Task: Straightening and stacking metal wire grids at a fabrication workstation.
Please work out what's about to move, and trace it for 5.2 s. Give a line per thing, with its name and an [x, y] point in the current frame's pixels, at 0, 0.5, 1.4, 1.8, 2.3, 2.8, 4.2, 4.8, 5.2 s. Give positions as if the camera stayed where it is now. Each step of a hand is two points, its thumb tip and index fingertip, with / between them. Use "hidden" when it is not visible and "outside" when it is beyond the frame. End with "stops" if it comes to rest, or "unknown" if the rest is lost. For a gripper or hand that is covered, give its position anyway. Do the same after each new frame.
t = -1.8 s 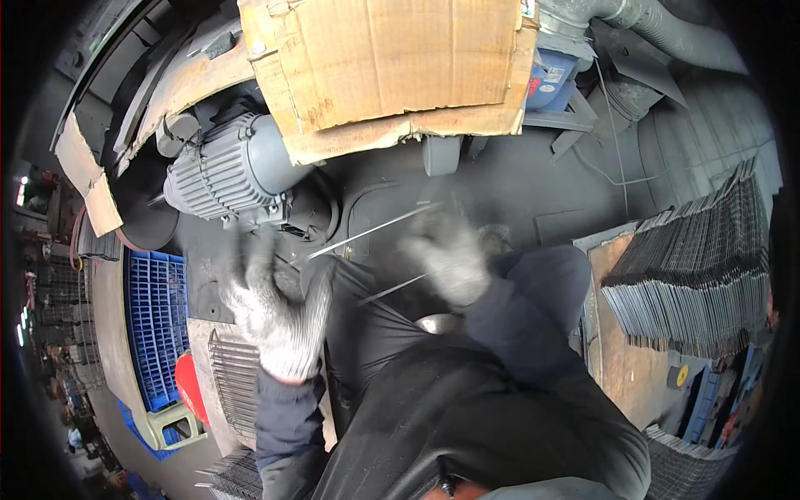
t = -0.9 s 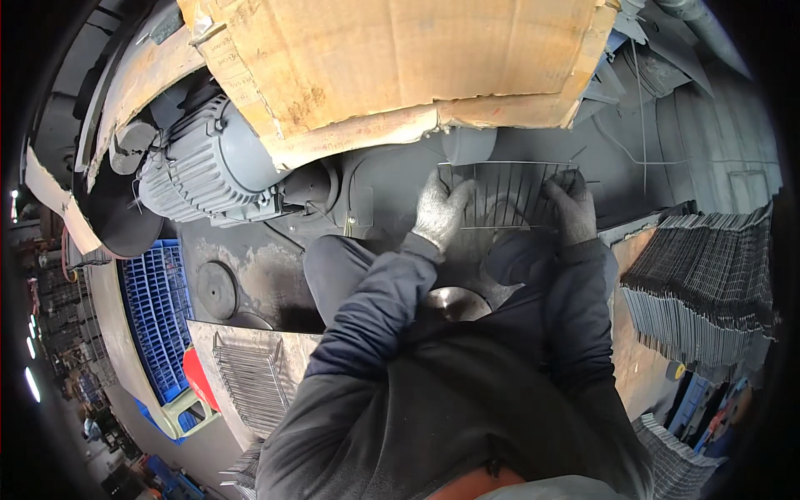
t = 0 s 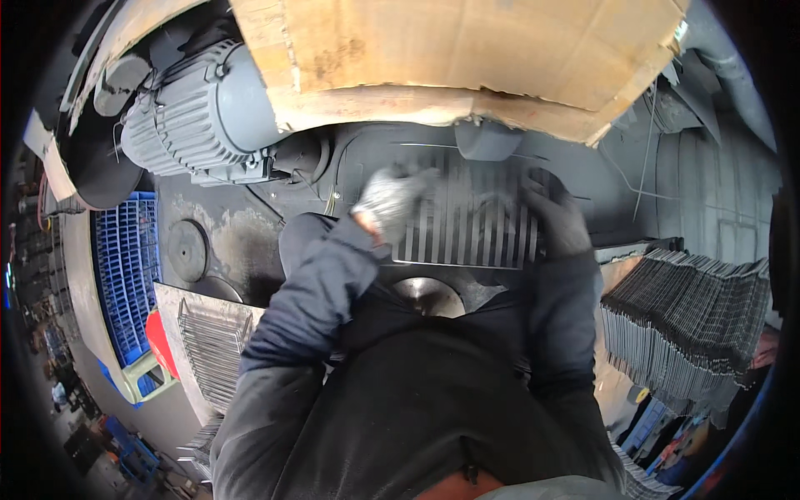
metal wire grid: [468, 210] [481, 222] [428, 303] [477, 236] [496, 212] [504, 198] [503, 223] [380, 267] [444, 264]
left hand: [435, 179]/[430, 187] [447, 184]/[449, 186] [413, 301]/[398, 272] [413, 272]/[389, 233] [464, 198]/[452, 191] [463, 183]/[451, 176] [477, 188]/[474, 190] [321, 252]/[320, 243] [386, 270]/[376, 257]
right hand: [531, 188]/[526, 172] [546, 211]/[543, 193] [461, 275]/[476, 243] [506, 273]/[514, 245] [543, 205]/[546, 194] [538, 192]/[546, 180] [563, 203]/[562, 186] [432, 237]/[429, 211] [504, 264]/[507, 239]

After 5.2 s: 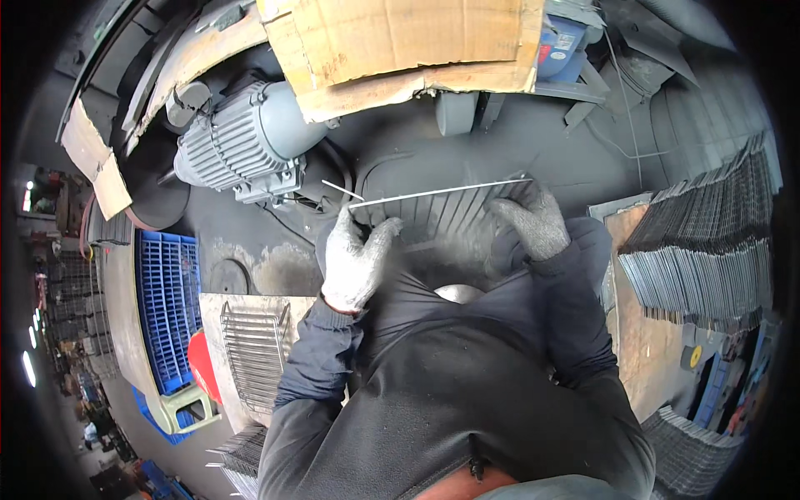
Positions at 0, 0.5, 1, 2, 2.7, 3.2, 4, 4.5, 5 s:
metal wire grid: [440, 212] [477, 159] [442, 192] [460, 167] [682, 172] hidden hidden hidden hidden
left hand: [393, 222]/[383, 213] [444, 160]/[427, 157] [407, 182]/[394, 187] [408, 164]/[418, 162] [502, 170]/[526, 166] [479, 236]/[491, 240] [474, 238]/[480, 248] [443, 219]/[451, 227] [408, 229]/[418, 233]
right hand: [493, 207]/[491, 188] [511, 147]/[517, 137] [479, 158]/[478, 150] [505, 146]/[499, 144] [755, 230]/[761, 196] unknown

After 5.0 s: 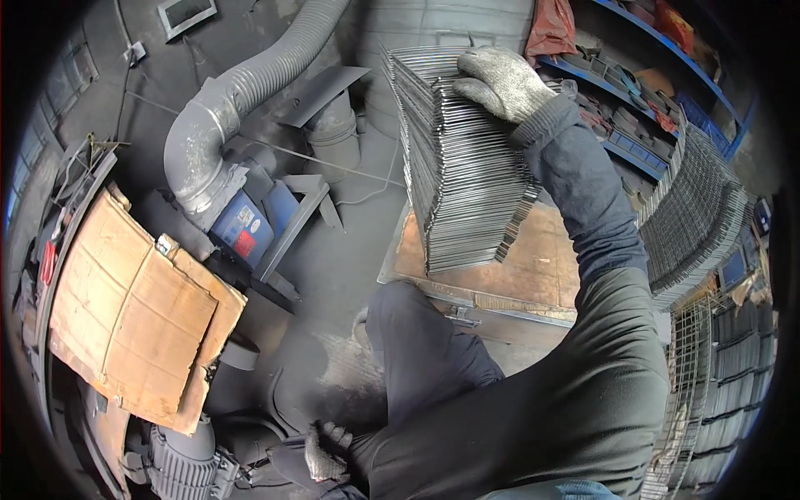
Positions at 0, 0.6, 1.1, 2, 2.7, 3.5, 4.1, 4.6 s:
metal wire grid: [444, 67] [425, 76] [412, 79] hidden hidden hidden hidden hidden
metal wire grid: outside outside outside [285, 466] [304, 355] [304, 362] [315, 340] [318, 357]
left hand: [309, 429]/[318, 423] outside outside outside/[249, 498] [287, 383]/[286, 387] [284, 388]/[280, 391] [290, 371]/[285, 374] [278, 379]/[284, 380]
right hand: [453, 87]/[465, 70] [476, 67]/[480, 64] [475, 99]/[488, 80] [274, 432]/[247, 403] [302, 330]/[299, 322] [302, 336]/[299, 326] [306, 321]/[307, 315] [306, 327]/[301, 320]

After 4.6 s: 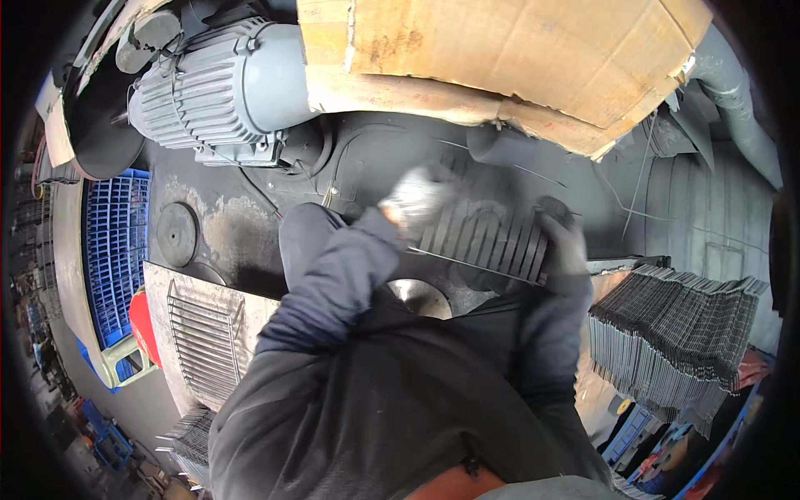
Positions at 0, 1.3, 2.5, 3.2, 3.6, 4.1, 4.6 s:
metal wire grid: [490, 219] [365, 260] [490, 212] [479, 205] [490, 202] [489, 210] [485, 215]
left hand: [460, 189]/[454, 191] [308, 271]/[300, 250] [470, 205]/[463, 204] [449, 193]/[441, 193] [461, 193]/[457, 193] [458, 195]/[454, 196] [463, 193]/[456, 201]
right hand: [543, 216]/[541, 198] [456, 229]/[479, 198] [542, 221]/[543, 210] [526, 204]/[531, 193] [542, 206]/[547, 195] [542, 204]/[545, 193] [543, 210]/[543, 193]

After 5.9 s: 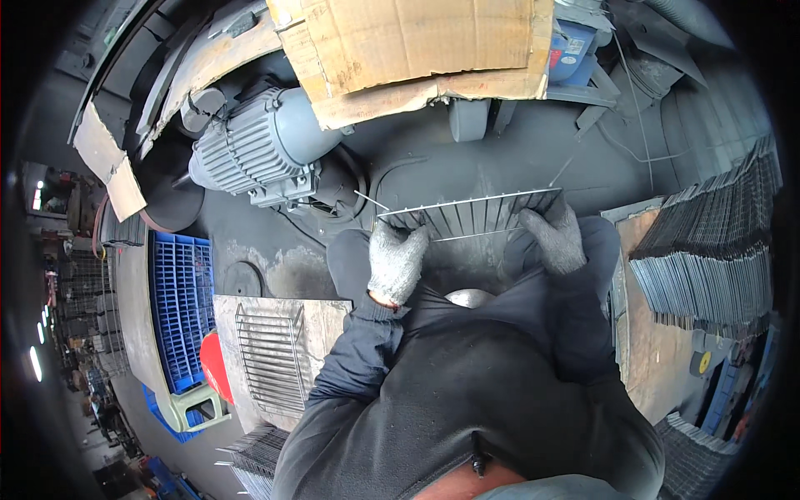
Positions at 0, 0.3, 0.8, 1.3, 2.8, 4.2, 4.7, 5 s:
metal wire grid: [470, 216] [462, 180] [478, 165] [433, 179] [470, 203] [478, 181] [410, 205] [444, 214]
left hand: [428, 229]/[420, 216] [432, 198]/[421, 193] [449, 175]/[440, 177] [412, 199]/[403, 201] [438, 215]/[433, 211] [440, 170]/[441, 178] [369, 198]/[369, 204] [409, 209]/[397, 212]
right hand: [522, 211]/[521, 197] [502, 167]/[506, 158] [510, 158]/[519, 155] [468, 169]/[477, 156] [520, 191]/[522, 178] [526, 153]/[517, 150] [456, 184]/[451, 183] [511, 185]/[523, 165]

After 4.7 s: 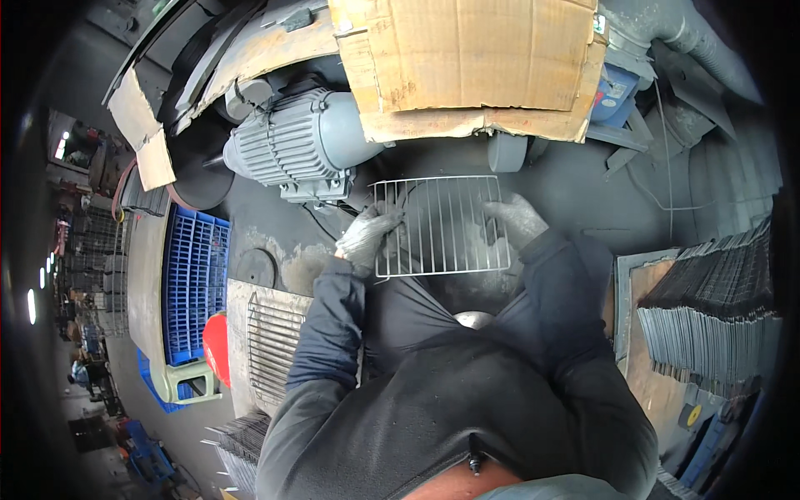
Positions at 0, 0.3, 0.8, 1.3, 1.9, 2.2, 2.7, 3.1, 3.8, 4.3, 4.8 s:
metal wire grid: [440, 225] [473, 240] [535, 261] [538, 215] [517, 221] [509, 225] [485, 209] [643, 242] hidden hidden hidden
left hand: [402, 212]/[400, 217] [442, 232]/[429, 233] [515, 271]/[516, 242] [493, 232]/[481, 216] [490, 214]/[482, 218] [477, 213]/[472, 217] [445, 203]/[450, 208] [571, 215]/[578, 215] [499, 261]/[489, 259] [488, 265]/[482, 261] [482, 262]/[476, 260]
right hand: [488, 212]/[483, 209] [540, 221]/[554, 203] [557, 260]/[566, 242] [582, 242]/[572, 230] [559, 206]/[557, 198] [552, 214]/[548, 203] [528, 204]/[522, 197] [701, 274]/[707, 249] unknown

